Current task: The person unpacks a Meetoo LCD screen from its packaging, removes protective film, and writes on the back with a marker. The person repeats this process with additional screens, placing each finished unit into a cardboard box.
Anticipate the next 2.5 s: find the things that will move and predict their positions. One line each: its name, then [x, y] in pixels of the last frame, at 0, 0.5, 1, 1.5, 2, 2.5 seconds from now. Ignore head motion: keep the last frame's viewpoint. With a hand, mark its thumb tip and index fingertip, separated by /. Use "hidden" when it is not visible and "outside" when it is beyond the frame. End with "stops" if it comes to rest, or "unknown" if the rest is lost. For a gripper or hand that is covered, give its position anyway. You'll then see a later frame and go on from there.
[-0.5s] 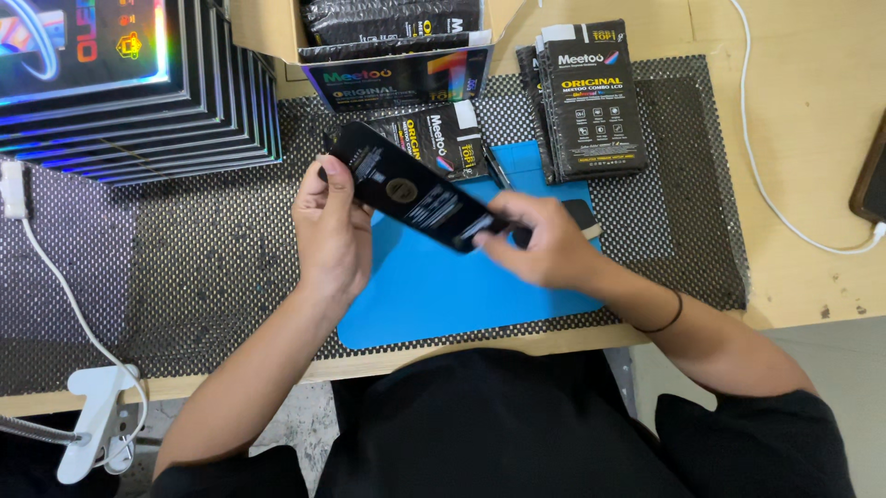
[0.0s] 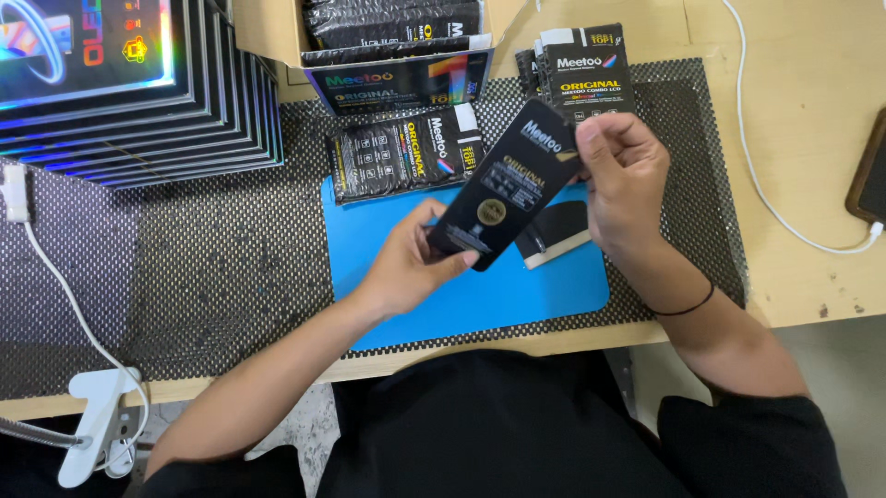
black LCD phone screen: [507, 185] [496, 186] [399, 117] [420, 118] [445, 130] [433, 126]
clear printed protective film: [509, 184] [490, 194] [462, 186] [501, 192] [492, 215] [481, 212]
left hand: [477, 257]/[465, 228] [477, 250]/[469, 227] [437, 209]/[407, 183] [445, 229]/[408, 184] [450, 238]/[419, 189] [445, 233]/[412, 186]
right hand: [589, 125]/[586, 130] [503, 180]/[521, 185] [521, 205]/[544, 204] [608, 145]/[610, 154] [583, 152]/[588, 161] [561, 160]/[568, 166]

